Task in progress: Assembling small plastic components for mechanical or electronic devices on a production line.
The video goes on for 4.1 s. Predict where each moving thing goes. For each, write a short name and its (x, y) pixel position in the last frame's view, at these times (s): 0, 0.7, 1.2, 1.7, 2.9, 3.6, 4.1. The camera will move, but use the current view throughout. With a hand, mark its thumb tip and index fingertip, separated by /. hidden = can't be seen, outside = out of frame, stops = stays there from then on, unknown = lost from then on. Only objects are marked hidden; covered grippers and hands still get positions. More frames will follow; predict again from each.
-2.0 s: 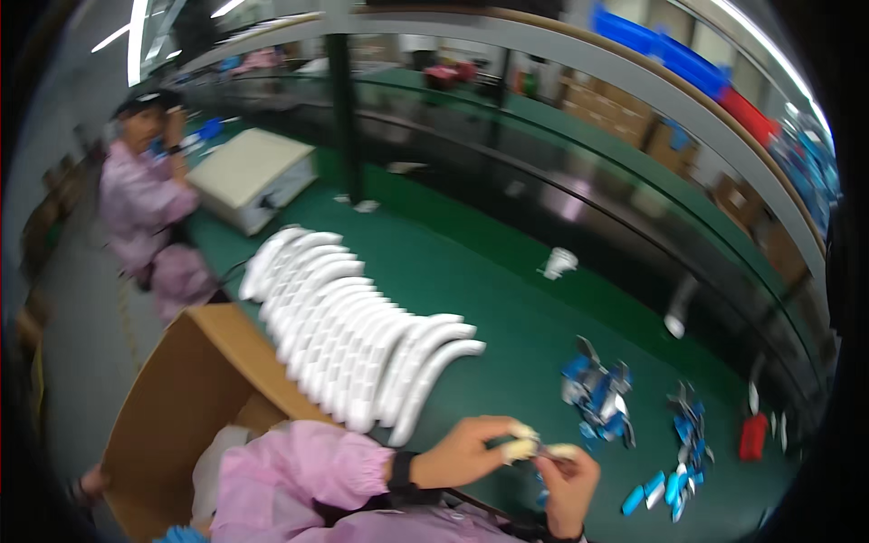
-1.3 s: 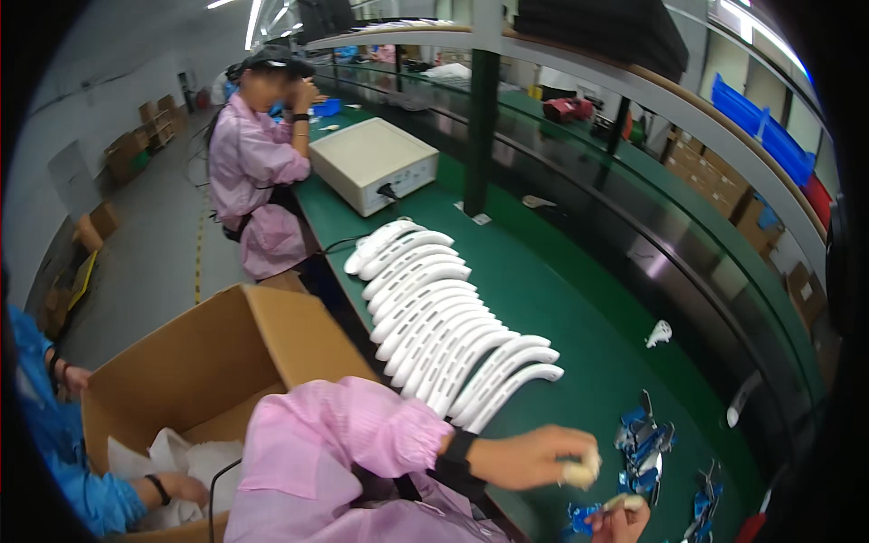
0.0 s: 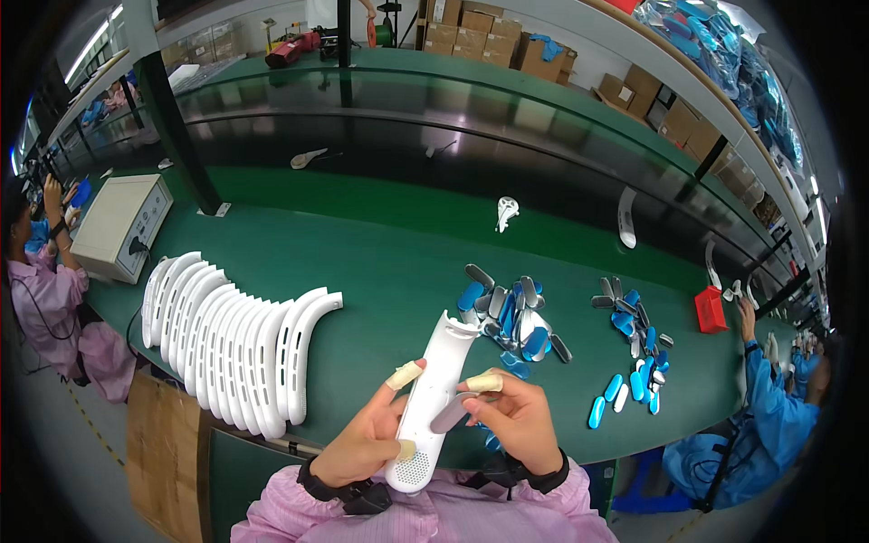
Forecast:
white curved plastic shell: (433, 398) (441, 400) (445, 378) (454, 371) (458, 382) (426, 352) (438, 367)
gray oval insert: (452, 413) (448, 410) (520, 416) (531, 417) (529, 422) (496, 392) (462, 369)
left hand: (420, 449)/(420, 364) (443, 442)/(434, 373) (440, 434)/(423, 362) (457, 427)/(436, 355) (450, 433)/(431, 367) (434, 399)/(408, 339) (434, 384)/(395, 342)
right hand: (466, 403)/(458, 382) (457, 410)/(461, 388) (452, 409)/(464, 412) (459, 403)/(466, 405) (452, 387)/(460, 378) (427, 413)/(448, 358) (440, 442)/(442, 392)

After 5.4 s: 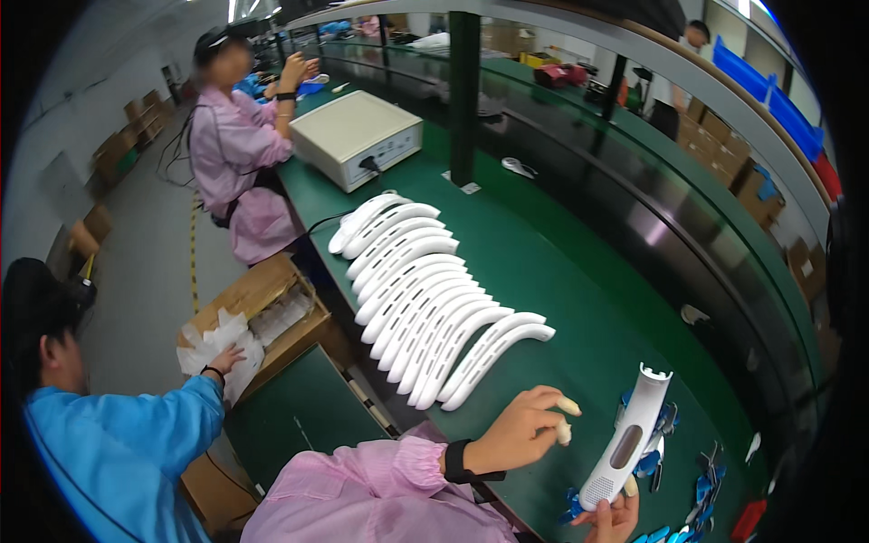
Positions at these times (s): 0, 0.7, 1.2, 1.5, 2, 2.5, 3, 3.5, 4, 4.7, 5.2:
white curved plastic shell: (630, 437) (653, 394) (708, 301) stops
gray oval insert: (626, 447) (662, 394) (708, 304) (708, 304) (708, 304) (708, 304) (708, 304) (708, 304) (708, 304) (708, 304) hidden
gray oval insert: hidden hidden hidden (639, 408) (641, 398) (564, 461) (580, 471) (559, 460) (580, 465) (589, 481) (609, 469)
left hand: (556, 431)/(571, 426) (470, 374)/(477, 358) (468, 382)/(479, 363) (489, 391)/(499, 381) (557, 448)/(566, 431) (567, 471)/(573, 461) (557, 490)/(572, 472) (556, 474)/(567, 457) (572, 468)/(577, 459) (556, 443)/(557, 441) (560, 458)/(579, 438)
right hand: (602, 502)/(622, 475) (647, 453)/(641, 434) (666, 361)/(663, 353) (634, 415)/(639, 403) (634, 423)/(629, 413) (571, 486)/(593, 483) (571, 476)/(579, 475) (600, 489)/(607, 493) (567, 489)/(588, 474) (603, 481)/(599, 471) (619, 474)/(623, 460)

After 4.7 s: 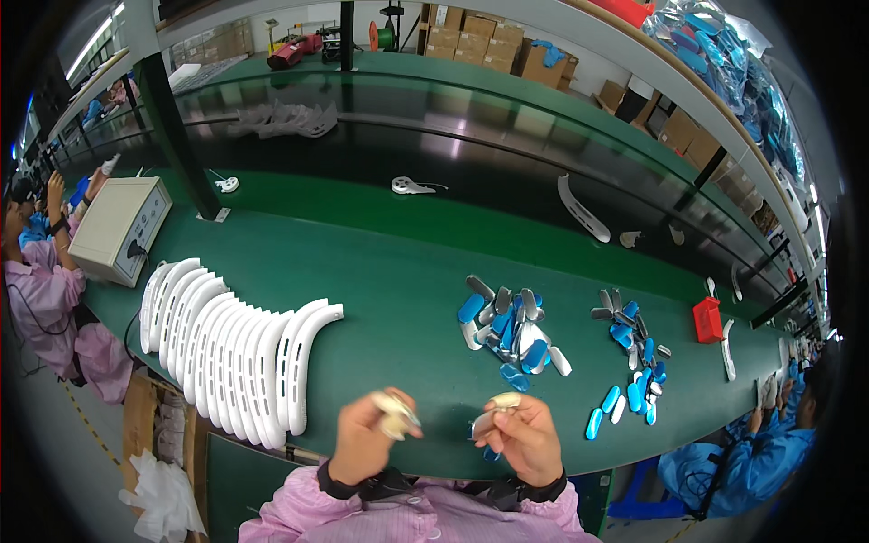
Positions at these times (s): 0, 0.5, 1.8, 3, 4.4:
white curved plastic shell: (300, 361) (300, 361) (421, 396) (440, 414) (449, 410)
gray oval insert: (482, 425) (486, 404) (458, 419) (451, 432) (457, 422)
left hand: (412, 414)/(412, 410) (440, 418)/(442, 390) (400, 444)/(390, 367) (432, 460)/(422, 372) (442, 449)/(432, 378)
right hand: (497, 416)/(485, 410) (513, 398)/(507, 382) (470, 409)/(466, 389) (450, 424)/(459, 406) (452, 411)/(469, 386)

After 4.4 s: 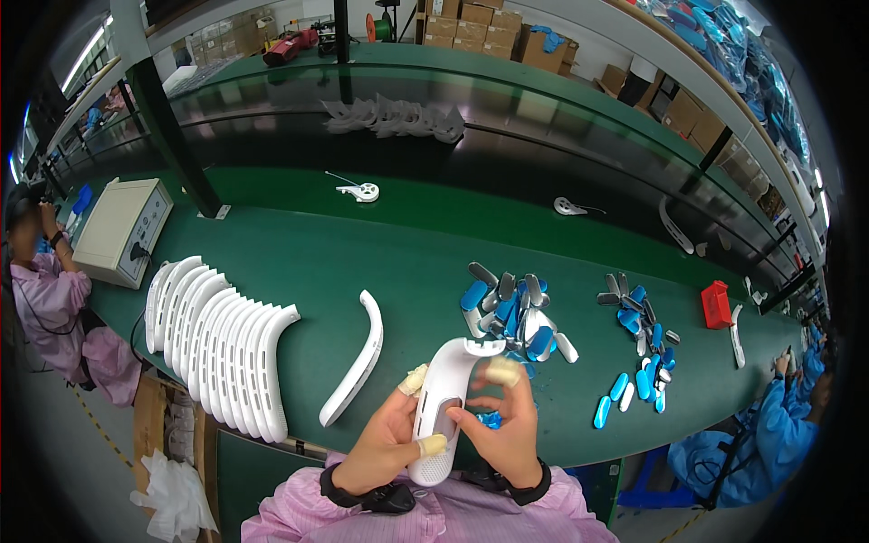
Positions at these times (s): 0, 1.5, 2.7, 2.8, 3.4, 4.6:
white curved plastic shell: (443, 405) (574, 172) stops
white curved plastic shell: (358, 364) (358, 336) (319, 352) stops
gray oval insert: (447, 418) (576, 171) (576, 171) (576, 171) (576, 171) hidden
left hand: (444, 445)/(434, 370) (382, 398)/(381, 365) (457, 441)/(460, 399) (456, 443)/(460, 401) (462, 456)/(472, 414) (430, 415)/(450, 400)
right hand: (455, 405)/(472, 379) (527, 290)/(525, 278) (456, 431)/(467, 420) (455, 434)/(465, 423) (463, 438)/(468, 429) (457, 430)/(463, 405)

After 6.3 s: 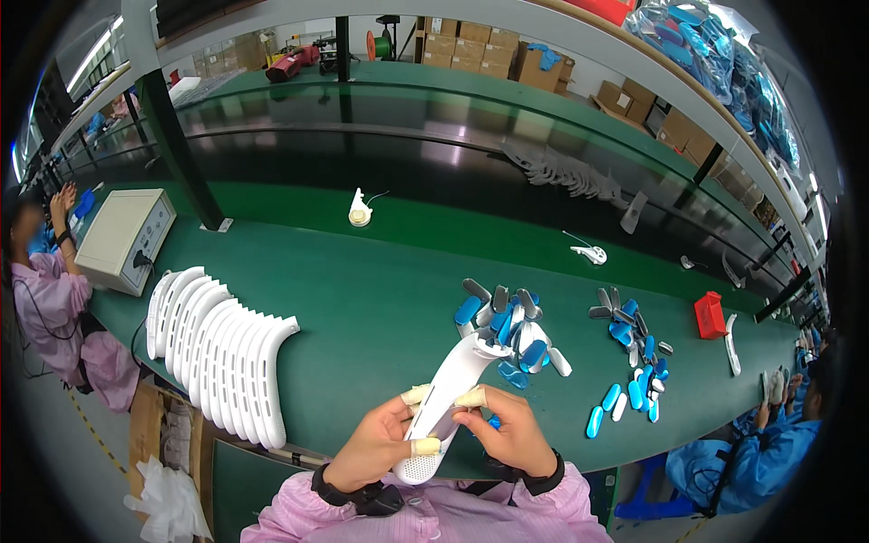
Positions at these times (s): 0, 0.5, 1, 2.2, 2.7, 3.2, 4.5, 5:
white curved plastic shell: (441, 405) (454, 397) (402, 318) (563, 219) stops
white curved plastic shell: (270, 379) (270, 379) (270, 379) (357, 391) stops
row of nested white plastic shells: (217, 353) (217, 353) (217, 353) (294, 359) (287, 354) stops
gray oval insert: (445, 422) (454, 415) (406, 321) (567, 221) (567, 221) (567, 221) (567, 221) hidden
gray oval insert: hidden hidden hidden hidden (538, 347) (424, 406) (431, 416) (453, 433)
left hand: (438, 444)/(435, 391) (437, 443)/(430, 396) (316, 393)/(296, 344) (208, 328)/(208, 323) (303, 397)/(306, 366) (444, 417)/(460, 392) (440, 427)/(435, 411) (407, 435)/(416, 427)
right hand: (457, 419)/(456, 401) (454, 421)/(465, 381) (457, 362)/(449, 341) (529, 367)/(532, 349) (543, 351)/(543, 345) (457, 437)/(457, 426) (487, 441)/(492, 420) (490, 407)/(480, 404)

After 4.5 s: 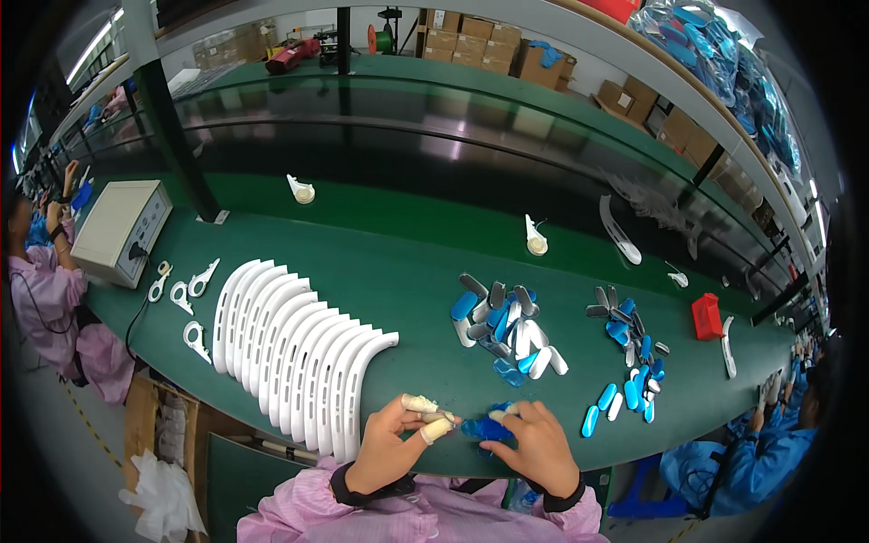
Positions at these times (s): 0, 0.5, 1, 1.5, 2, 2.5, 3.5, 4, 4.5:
white curved plastic shell: (356, 388) (356, 388) (382, 393) (420, 401) (421, 405) (416, 385) (530, 196) stops
gray oval insert: (443, 419) (461, 435) (481, 395) (425, 416) (421, 420) (419, 398) (532, 197) stops
gray oval insert: hidden hidden hidden hidden hidden hidden (455, 352) (455, 404) (450, 410)
left hand: (443, 426)/(438, 409) (410, 435)/(419, 427) (373, 418)/(382, 382) (403, 411)/(405, 366) (428, 443)/(419, 369) (422, 422)/(407, 357) (428, 414)/(422, 364) (453, 449)/(454, 397) (443, 445)/(451, 419)
right hand: (489, 440)/(494, 419) (494, 406)/(484, 403) (498, 391)/(497, 370) (442, 416)/(436, 387) (441, 416)/(455, 380) (436, 430)/(432, 397) (451, 364)/(470, 357) (439, 429)/(462, 422) (440, 435)/(454, 425)

